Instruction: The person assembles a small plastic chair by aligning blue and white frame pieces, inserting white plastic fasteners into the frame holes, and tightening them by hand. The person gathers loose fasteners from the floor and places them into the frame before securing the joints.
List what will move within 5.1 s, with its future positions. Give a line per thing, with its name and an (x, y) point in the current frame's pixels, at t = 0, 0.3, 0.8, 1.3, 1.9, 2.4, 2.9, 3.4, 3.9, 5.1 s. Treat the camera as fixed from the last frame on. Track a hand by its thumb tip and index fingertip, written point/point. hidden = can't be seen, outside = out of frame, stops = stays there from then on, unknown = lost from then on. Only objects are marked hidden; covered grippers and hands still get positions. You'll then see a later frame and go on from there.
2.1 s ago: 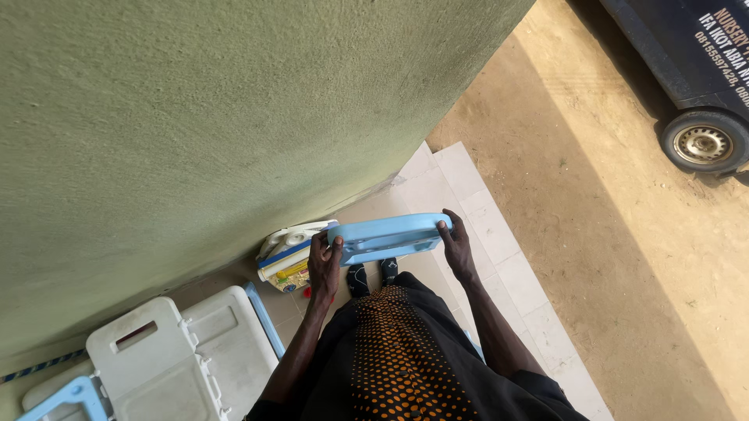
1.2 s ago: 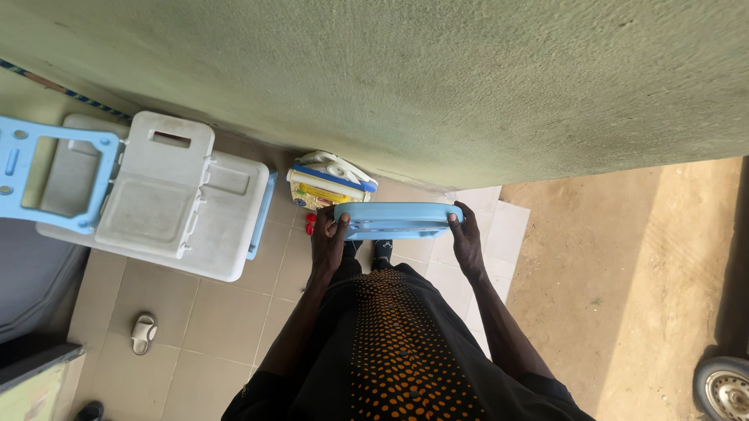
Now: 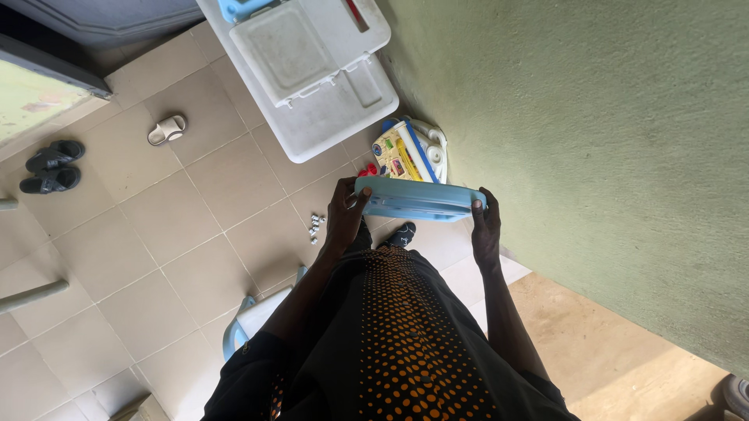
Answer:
light blue plastic chair side frame: (419, 199) (367, 124) (283, 46) (245, 71) (204, 103) (219, 114) (231, 135) (222, 136) (225, 134) (178, 90)
left hand: (368, 188)/(360, 179) (314, 122)/(309, 120) (233, 60)/(234, 69) (196, 82)/(200, 95) (154, 115)/(162, 128) (171, 123)/(178, 135) (187, 145)/(194, 155) (174, 145)/(182, 155) (181, 149)/(189, 158) (127, 105)/(136, 117)
right hand: (478, 201)/(480, 190) (422, 114)/(425, 108) (323, 10)/(330, 12) (284, 40)/(290, 39) (237, 74)/(248, 76) (250, 88)/(259, 90) (262, 110)/(272, 112) (249, 112)/(259, 112) (253, 105)/(261, 105) (211, 62)/(218, 61)

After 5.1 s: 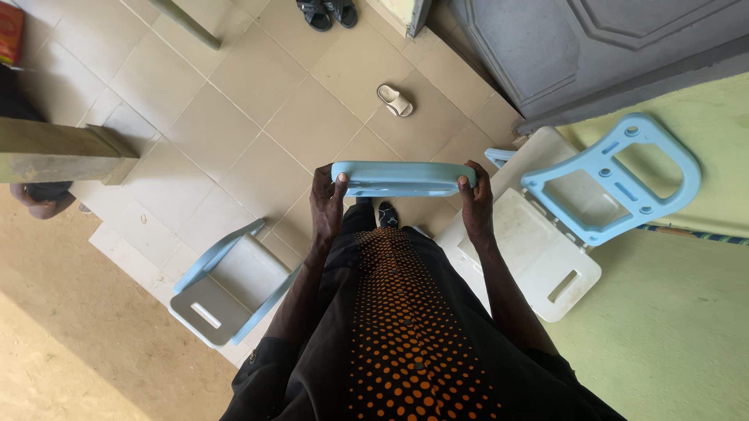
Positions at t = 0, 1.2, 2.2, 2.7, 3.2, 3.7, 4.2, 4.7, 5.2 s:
light blue plastic chair side frame: (403, 179) (405, 58) (607, 82) (667, 180) (684, 199) (677, 179) (649, 208) (656, 242) (660, 240)
left hand: (343, 174)/(340, 167) (332, 7)/(338, 3) outside (666, 95)/(661, 85) (736, 112)/(725, 100) outside/(746, 99) outside/(722, 146) outside/(724, 175) (746, 184)/(725, 168)
right hand: (462, 179)/(468, 163) (477, 95)/(495, 84) (663, 158)/(665, 156) (700, 261)/(695, 256) (680, 280)/(664, 279) (638, 251)/(617, 260) (603, 271)/(585, 280) (613, 302)/(597, 308) (608, 274)/(625, 298)

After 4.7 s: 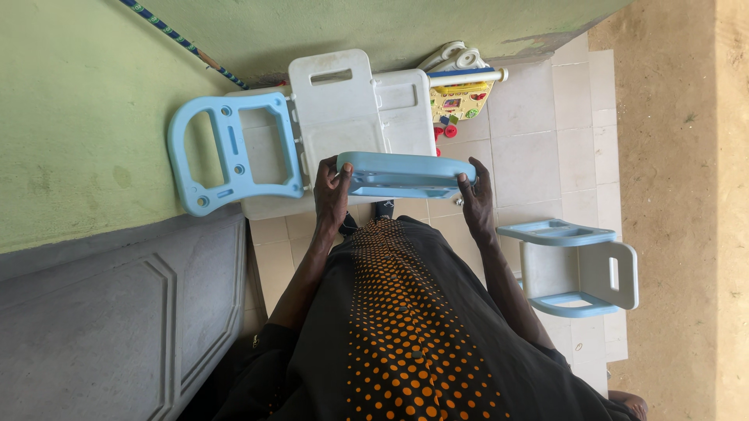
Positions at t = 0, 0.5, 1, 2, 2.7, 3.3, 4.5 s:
light blue plastic chair side frame: (405, 174) (401, 168) (376, 175) (396, 155) (433, 134) (450, 114) (437, 102)
left hand: (349, 167)/(341, 159) (346, 170)/(337, 163) (322, 177)/(313, 165) (345, 145)/(342, 135) (326, 164)/(313, 173) (317, 134)/(294, 129) (308, 54)/(312, 27)
right hand: (462, 177)/(471, 161) (442, 175)/(453, 149) (419, 178)/(427, 159) (441, 167)/(454, 151) (477, 156)/(490, 145) (486, 143)/(499, 141) (463, 130)/(478, 127)

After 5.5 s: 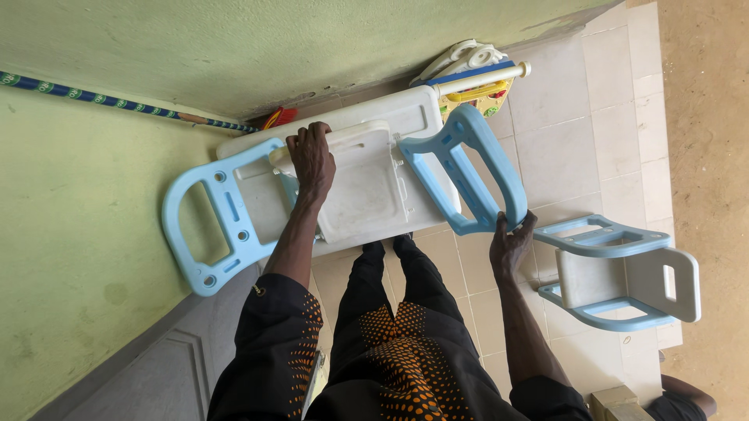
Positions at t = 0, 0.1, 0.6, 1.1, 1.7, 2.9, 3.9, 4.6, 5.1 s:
light blue plastic chair side frame: (463, 171) (462, 172) (443, 170) (438, 169) (433, 155) (422, 149) (414, 172) stops
white hinged chair seat and backrest panel: (351, 170) (352, 180) (345, 220) (343, 244) (346, 255) (345, 276) (334, 264) (354, 233) (388, 210)
left hand: (324, 149)/(327, 131) (325, 164)/(329, 147) (324, 236)/(325, 219) (326, 280)/(322, 258) (331, 292)/(321, 276) (346, 316)/(333, 299) (280, 375)/(254, 359) (280, 312)/(263, 297) (320, 261)/(312, 243)
right hand: (503, 214)/(518, 211) (498, 214)/(513, 211) (489, 200)/(501, 199) (483, 189)/(496, 188) (480, 172)/(490, 168) (459, 164)/(484, 166) (415, 214)/(393, 220) (442, 242)/(441, 224) (453, 269)/(460, 249)

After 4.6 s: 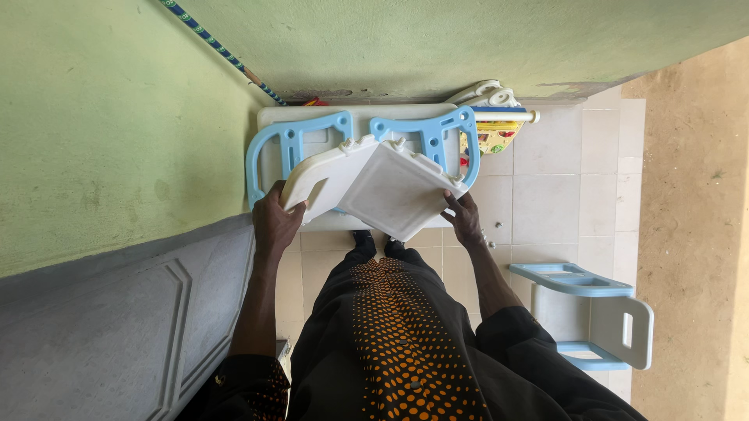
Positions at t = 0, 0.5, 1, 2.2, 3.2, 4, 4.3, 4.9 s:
white hinged chair seat and backrest panel: (369, 181) (404, 169) (400, 168) (385, 184) (360, 153) (344, 135) (343, 133) (354, 124)
left hand: (305, 201)/(294, 187) (343, 181)/(339, 165) (343, 181)/(338, 170) (335, 188)/(325, 181) (307, 136)/(294, 135) (300, 131)/(281, 116) (293, 129)/(290, 114) (296, 117)/(300, 100)
right hand: (448, 194)/(448, 185) (455, 212)/(462, 202) (447, 217)/(454, 206) (399, 248)/(414, 246) (372, 225)/(386, 219) (356, 209)/(372, 202) (352, 209)/(371, 199) (415, 196)/(424, 198)

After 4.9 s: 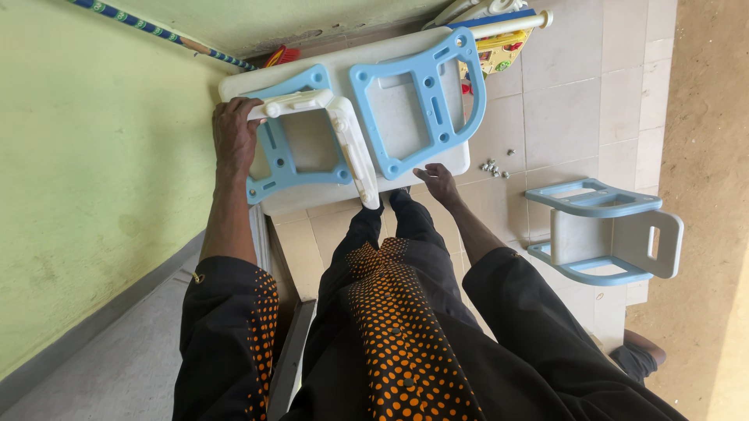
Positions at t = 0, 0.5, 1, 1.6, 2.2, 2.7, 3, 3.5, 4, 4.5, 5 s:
light blue plastic chair side frame: (427, 101) (427, 101) (428, 96) (428, 95) (434, 106) (451, 110) (459, 121) (474, 121) (444, 114) (464, 107) (473, 98)
right hand: (417, 172)/(428, 168) (432, 122)/(451, 105) (426, 115)/(451, 93) (429, 109)/(449, 95) (437, 118)/(453, 105) (451, 146)/(449, 143) (457, 156)/(434, 161) (476, 158)/(441, 156) (462, 153)/(469, 133) (465, 145)/(504, 109) (464, 142)/(507, 113)

